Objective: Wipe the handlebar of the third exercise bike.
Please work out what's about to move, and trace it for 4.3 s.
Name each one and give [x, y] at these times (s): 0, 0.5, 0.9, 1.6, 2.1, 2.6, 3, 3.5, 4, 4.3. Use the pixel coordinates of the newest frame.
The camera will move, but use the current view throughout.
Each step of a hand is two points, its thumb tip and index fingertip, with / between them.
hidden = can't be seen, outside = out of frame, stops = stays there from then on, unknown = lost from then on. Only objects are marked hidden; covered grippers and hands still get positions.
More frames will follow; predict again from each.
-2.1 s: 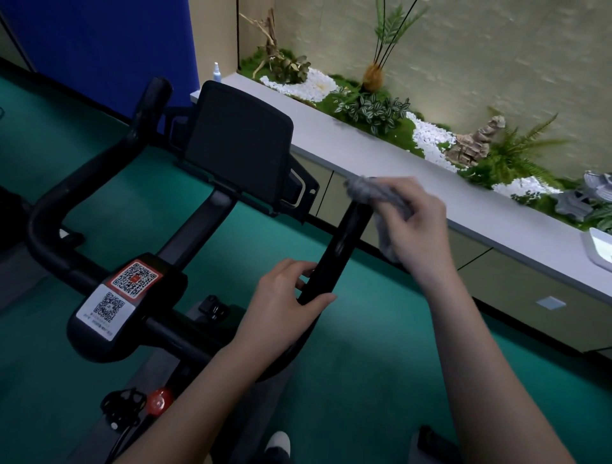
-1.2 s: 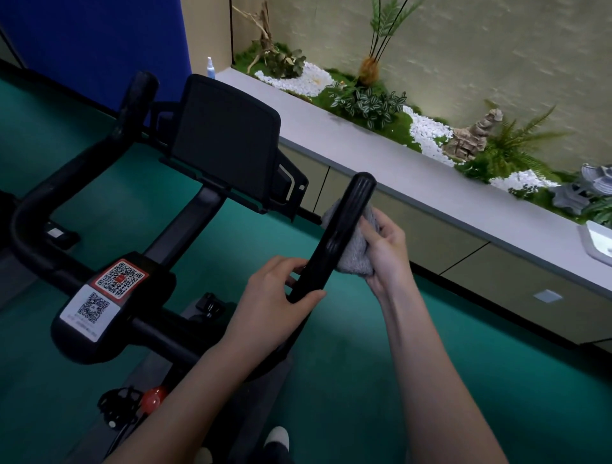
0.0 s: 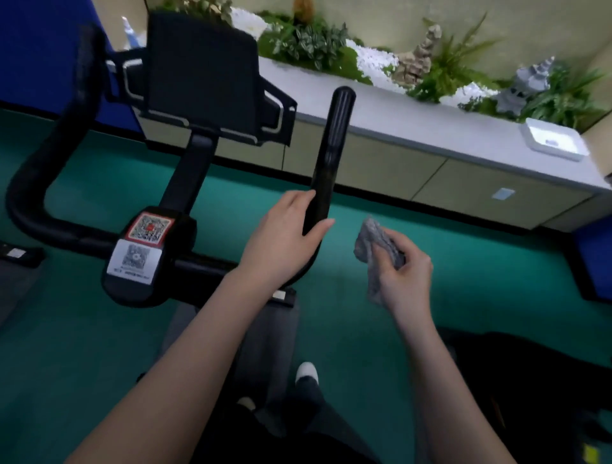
grey cleaning cloth: [375, 249] [445, 313] outside [586, 297] [514, 199] [522, 134] [476, 105] [401, 57] [317, 18] [271, 4]
left hand: [331, 217]/[313, 190] [392, 281]/[382, 252] [477, 350]/[460, 325] [450, 276]/[435, 262] [421, 215]/[405, 205] [425, 173]/[405, 169] [402, 146]/[382, 144] [343, 98]/[326, 102] [283, 77]/[267, 85] [248, 61]/[232, 71]
right hand: [374, 246]/[370, 228] [445, 312]/[442, 298] outside [585, 301]/[583, 288] [514, 205]/[513, 193] [518, 137]/[522, 123] [474, 106]/[473, 97] [400, 58]/[395, 50] [317, 21]/[312, 14] [271, 5]/[264, 1]

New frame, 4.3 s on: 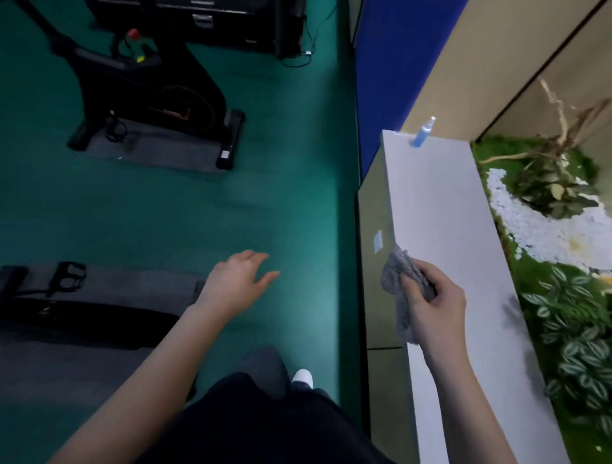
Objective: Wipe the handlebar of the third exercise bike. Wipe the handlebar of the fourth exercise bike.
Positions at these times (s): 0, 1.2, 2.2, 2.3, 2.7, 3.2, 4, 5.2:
grey cleaning cloth: [402, 279] [215, 56] outside outside outside outside outside outside
left hand: [276, 270]/[265, 252] [163, 116]/[149, 121] [43, 55]/[27, 66] [29, 53]/[12, 64] outside outside outside outside
right hand: [404, 280]/[395, 265] [216, 59]/[205, 47] outside outside outside outside outside outside

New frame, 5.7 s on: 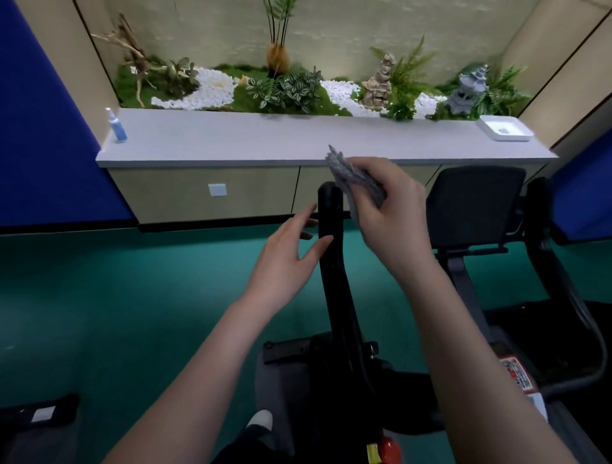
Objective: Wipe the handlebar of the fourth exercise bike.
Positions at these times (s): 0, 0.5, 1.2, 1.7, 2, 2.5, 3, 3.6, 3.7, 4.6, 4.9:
grey cleaning cloth: [351, 178] [339, 188] [327, 198] [323, 236] [347, 230] [348, 211] [347, 236] [353, 257] [336, 253] [365, 310] [338, 263]
left hand: [329, 236]/[317, 201] [332, 247]/[319, 200] [327, 254]/[320, 206] [322, 269]/[323, 229] [325, 272]/[324, 228] [325, 273]/[323, 227] [326, 272]/[321, 229] [322, 270]/[319, 228] [317, 266]/[320, 226] [333, 243]/[340, 222] [327, 239]/[340, 220]
right hand: [352, 177]/[341, 165] [343, 184]/[332, 174] [335, 208]/[327, 193] [336, 243]/[324, 230] [353, 236]/[346, 207] [352, 205]/[340, 195] [347, 224]/[332, 213] [355, 263]/[351, 249] [340, 260]/[339, 242] [360, 314]/[352, 295] [345, 273]/[339, 249]

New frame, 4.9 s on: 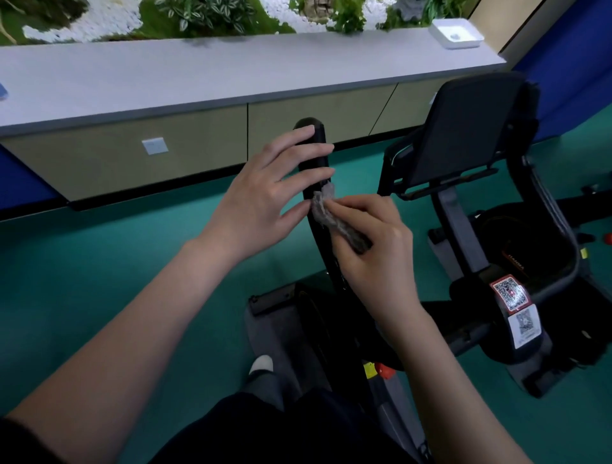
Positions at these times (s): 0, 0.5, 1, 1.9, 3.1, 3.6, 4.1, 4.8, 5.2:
grey cleaning cloth: [333, 218] [361, 300] [377, 272] [395, 310] [496, 346] [496, 358] [477, 365] [355, 366] [314, 325]
left hand: [314, 192]/[326, 166] [324, 200]/[327, 166] [334, 241]/[340, 220] [336, 240]/[341, 224] [340, 241]/[344, 227] [338, 241]/[343, 227] [342, 242]/[342, 223] [338, 244]/[340, 219] [332, 246]/[340, 217]
right hand: [343, 228]/[332, 202] [369, 307]/[348, 288] [374, 271]/[361, 267] [391, 312]/[378, 312] [494, 350]/[498, 333] [497, 364]/[506, 348] [484, 364]/[491, 354] [386, 364]/[386, 366] [338, 321]/[339, 323]

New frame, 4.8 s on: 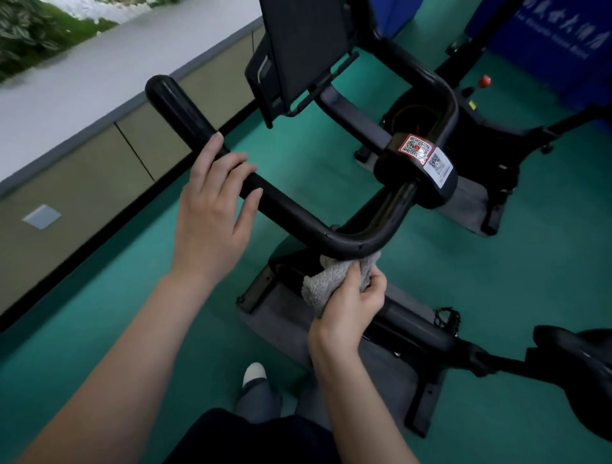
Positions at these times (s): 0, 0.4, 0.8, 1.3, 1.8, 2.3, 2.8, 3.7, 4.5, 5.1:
grey cleaning cloth: [335, 277] [284, 268] [244, 242] [411, 261] [336, 241] [323, 209] [303, 216] [296, 198] [325, 237] [424, 230]
left hand: [257, 182]/[247, 162] [254, 189]/[247, 161] [234, 188]/[245, 162] [239, 191]/[245, 162] [242, 189]/[246, 161] [238, 189]/[244, 161] [242, 196]/[245, 162] [243, 202]/[242, 168] [244, 200]/[244, 165] [248, 199]/[257, 166]
right hand: [356, 260]/[356, 261] [301, 252]/[303, 253] [257, 220]/[263, 218] [413, 257]/[418, 254] [330, 246]/[340, 224] [319, 209]/[328, 186] [303, 218]/[299, 195] [296, 201]/[274, 187] [328, 242]/[304, 251] [421, 233]/[410, 236]

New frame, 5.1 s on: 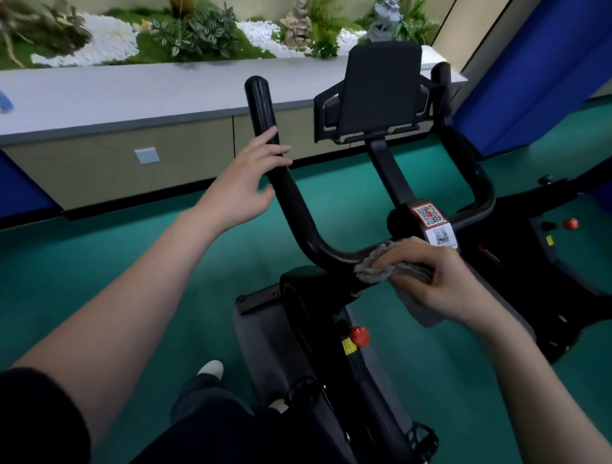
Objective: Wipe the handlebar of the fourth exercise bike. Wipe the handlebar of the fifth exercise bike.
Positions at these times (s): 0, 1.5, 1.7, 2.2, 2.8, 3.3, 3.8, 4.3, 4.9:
grey cleaning cloth: [392, 272] outside outside outside outside hidden hidden hidden hidden
left hand: [271, 181]/[291, 162] outside outside outside unknown
right hand: [391, 276]/[376, 268] outside outside outside outside unknown

